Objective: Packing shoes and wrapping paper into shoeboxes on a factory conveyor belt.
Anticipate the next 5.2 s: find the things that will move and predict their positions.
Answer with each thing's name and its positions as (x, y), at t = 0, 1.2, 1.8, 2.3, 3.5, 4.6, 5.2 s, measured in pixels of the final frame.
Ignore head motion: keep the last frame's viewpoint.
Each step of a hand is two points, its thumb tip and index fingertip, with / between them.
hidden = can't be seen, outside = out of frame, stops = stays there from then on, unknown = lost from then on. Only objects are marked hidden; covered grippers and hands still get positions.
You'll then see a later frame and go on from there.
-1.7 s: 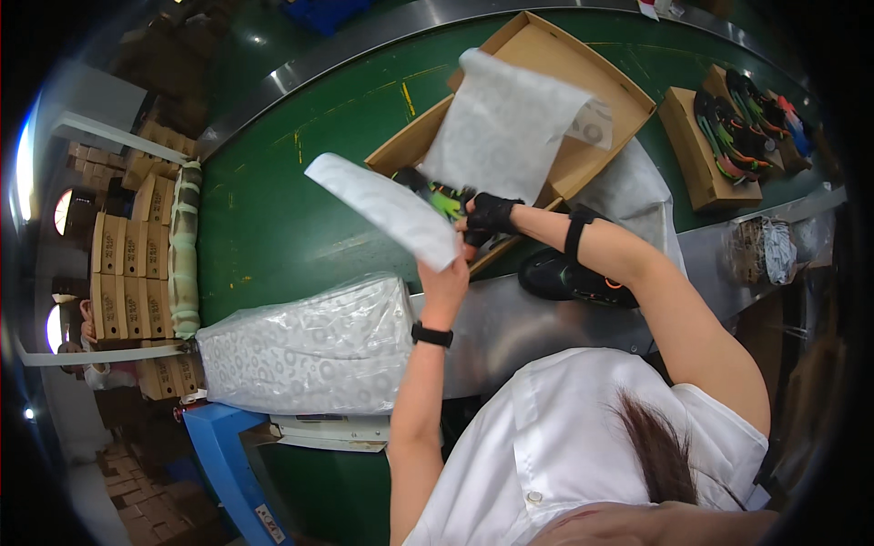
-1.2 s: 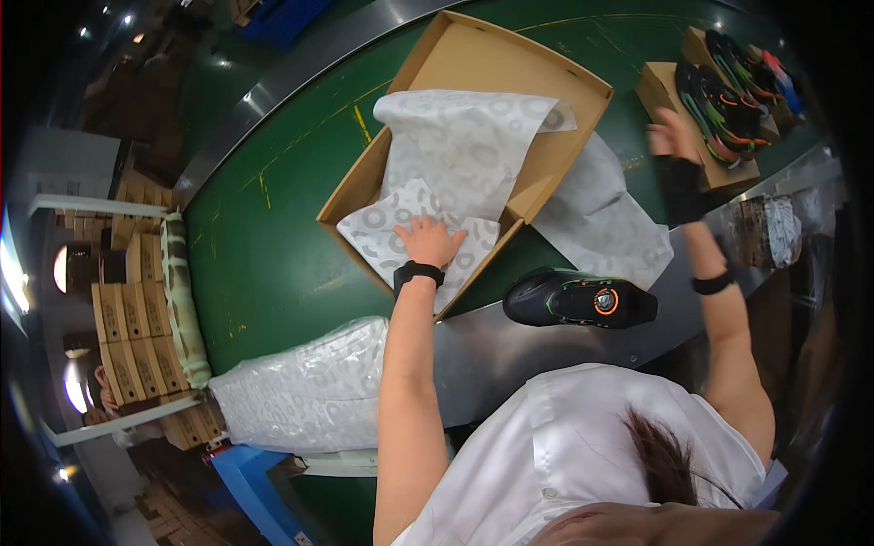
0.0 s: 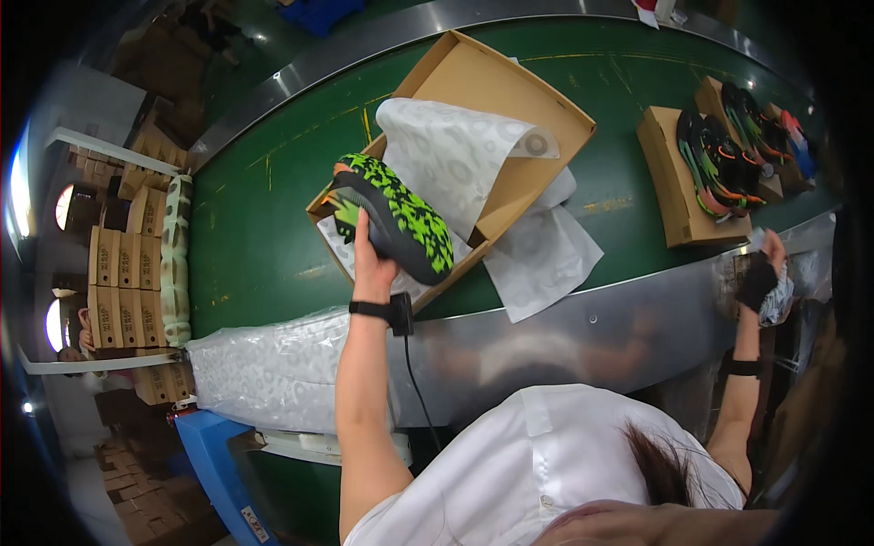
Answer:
brown 361 kids shoebox: (451, 171) (409, 226) (411, 229) (474, 343) (422, 514) outside hidden
white patterned wrapping paper: (539, 248) (539, 248) (539, 248) (478, 153) (257, 331) (363, 438) (525, 367)
left hand: (364, 212)/(393, 205) (326, 281)/(347, 279) (363, 275)/(387, 259) (421, 393)/(424, 372) (461, 498)/(386, 475) (315, 411)/(307, 377) (474, 375)/(484, 354)
right hand: (766, 245)/(767, 239) (512, 247)/(484, 232) (505, 268)/(474, 255) (538, 207)/(545, 169) (381, 302)/(373, 271) (544, 399)/(532, 356) (659, 272)/(656, 247)

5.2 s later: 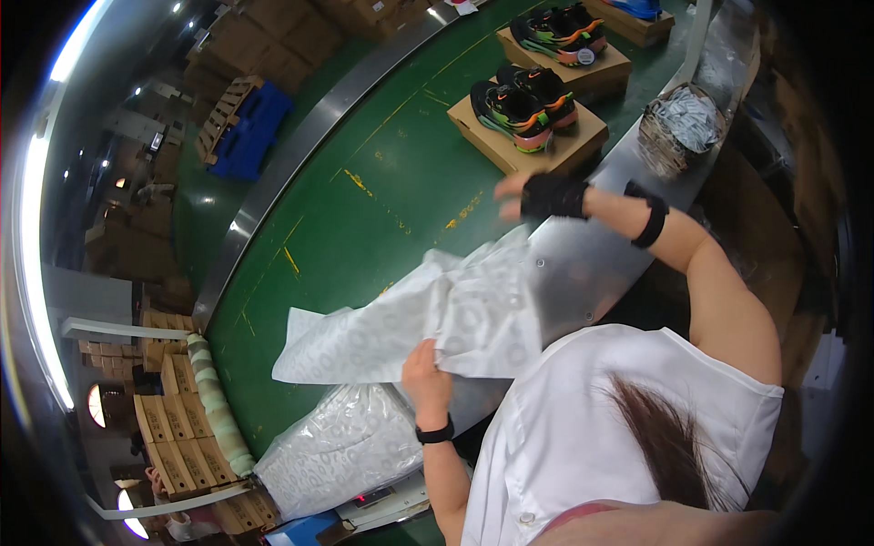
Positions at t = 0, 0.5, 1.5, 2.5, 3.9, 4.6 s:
brown 361 kids shoebox: (526, 139) (526, 139) (514, 131) (442, 184) (428, 226) (428, 226)
white patterned wrapping paper: (423, 321) (323, 419) (326, 338) (337, 317) (389, 176) (413, 203)
black and green sneaker: (509, 116) (512, 122) (500, 334) stops
black and green sneaker: (541, 96) (531, 88) (481, 294) stops
left hand: (435, 361)/(431, 341) (352, 464)/(339, 463) (387, 302)/(367, 293) (408, 285)/(393, 283) (351, 270)/(344, 271) (383, 318)/(371, 309)
right hand: (512, 203)/(504, 189) (544, 117)/(550, 106) (533, 192)/(520, 182) (548, 107)/(537, 102) (457, 114)/(459, 102) (528, 81)/(526, 80)

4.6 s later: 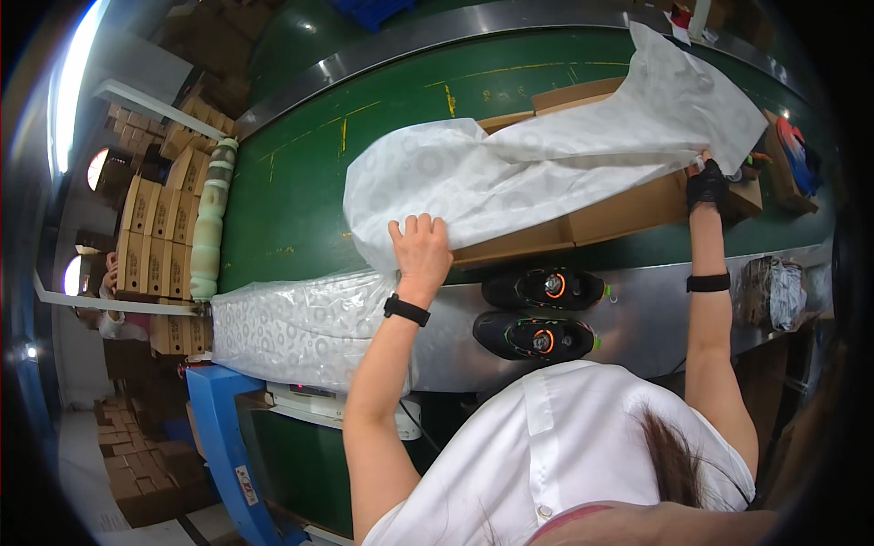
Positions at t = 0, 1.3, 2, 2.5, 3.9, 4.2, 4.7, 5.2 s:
brown 361 kids shoebox: (567, 198) (567, 198) (567, 198) (567, 198) (567, 198) (567, 198) (567, 198) (487, 165)
white patterned wrapping paper: (546, 164) (545, 177) (564, 162) (511, 148) (498, 154) stops
black and green sneaker: (533, 337) (533, 337) (530, 335) (496, 243) hidden hidden hidden hidden
black and green sneaker: (544, 289) (544, 289) (544, 289) (544, 289) (544, 289) (537, 281) (451, 182) (458, 177)
left hand: (443, 246)/(439, 231) (405, 235)/(411, 233) (460, 244)/(466, 249) (424, 253)/(433, 262) (522, 267)/(511, 240) (532, 303)/(527, 257) (430, 173)/(457, 173) (397, 231)/(384, 234)
right hand: (706, 149)/(703, 146) (732, 152)/(716, 159) (584, 349)/(582, 346) (561, 269)/(565, 273) (779, 311)/(784, 309) (769, 301)/(772, 299) (759, 227)/(762, 214) (537, 249)/(528, 234)

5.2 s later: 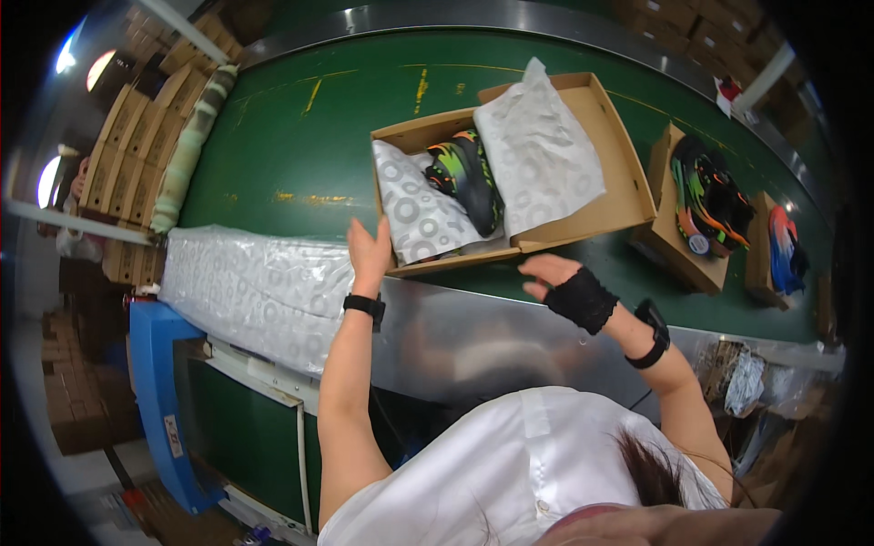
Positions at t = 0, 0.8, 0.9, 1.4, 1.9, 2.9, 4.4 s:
brown 361 kids shoebox: (505, 177) (484, 316) (493, 347) (510, 421) (509, 442) (299, 512) (183, 412)
left hand: (378, 219)/(363, 217) (405, 335)/(434, 322) (424, 348)/(439, 335) (457, 432)/(452, 412) (465, 451)/(457, 434) (347, 462)/(327, 432) (402, 420)/(400, 422)
right hand: (531, 288)/(528, 270) (559, 337)/(544, 319) (558, 362)/(544, 347) (510, 336)/(505, 307) (412, 326)/(439, 306) (333, 300)/(323, 274) (556, 335)/(565, 321)

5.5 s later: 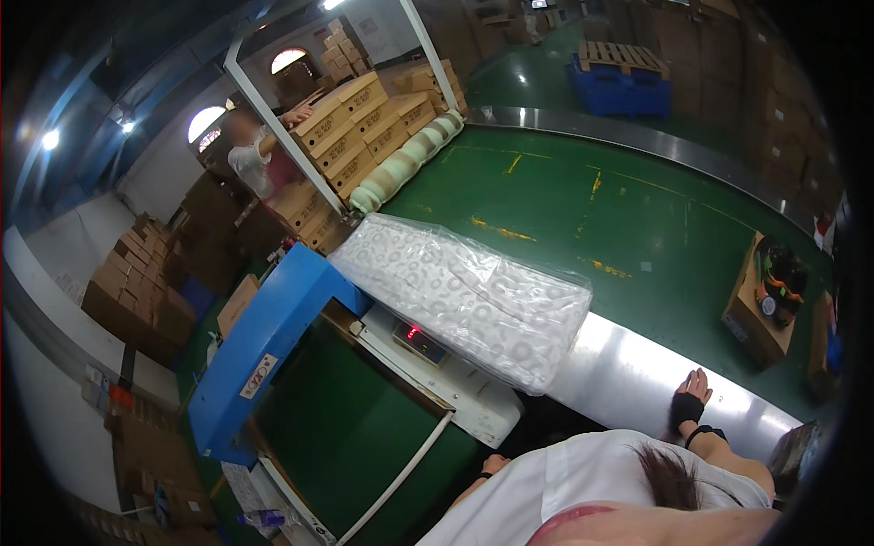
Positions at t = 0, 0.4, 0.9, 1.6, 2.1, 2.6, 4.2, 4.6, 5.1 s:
left hand: (511, 461)/(505, 463) (516, 457)/(510, 459) (515, 460)/(509, 462) (516, 461)/(511, 463) (515, 465)/(512, 467) (513, 463)/(508, 465) (518, 469)/(513, 471) (532, 459)/(527, 461) (553, 457)/(544, 458)
right hand: (686, 386)/(693, 374) (689, 387)/(696, 375) (687, 385)/(695, 373) (689, 385)/(696, 373) (689, 385)/(695, 374) (688, 383)/(695, 373) (689, 385)/(696, 374) (688, 390)/(692, 379) (719, 327)/(723, 326)

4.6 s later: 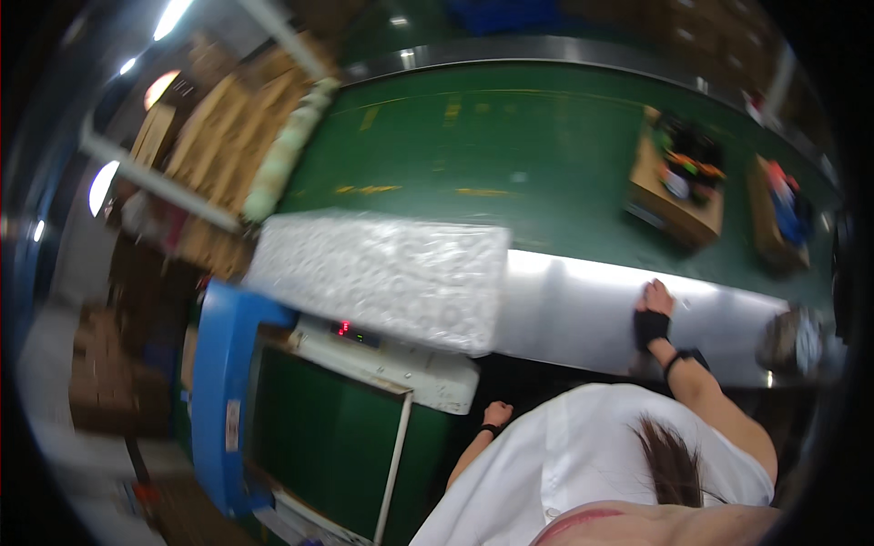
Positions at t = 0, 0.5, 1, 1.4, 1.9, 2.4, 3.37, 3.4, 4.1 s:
brown 361 kids shoebox: (673, 188) (673, 188) (673, 188) (673, 188) (659, 164) (648, 164) (717, 208) (715, 208) (695, 214)
pair of black and green sneakers: (690, 157) (690, 157) (672, 149) (649, 299) (650, 312) stops
left hand: (511, 406)/(507, 408) (531, 396)/(523, 399) (551, 410)/(546, 413) (538, 369)/(536, 367) (568, 318)/(563, 316) (639, 228)/(626, 208) (664, 262)/(659, 258) (660, 261)/(655, 258) (494, 342)/(486, 323)
right hand: (647, 299)/(649, 288) (664, 231)/(668, 229) (663, 161)/(667, 160) (685, 301)/(688, 292) (646, 218)/(636, 188) (674, 224)/(687, 190) (789, 293)/(782, 298) (793, 296)/(786, 301) (796, 288)/(794, 290)

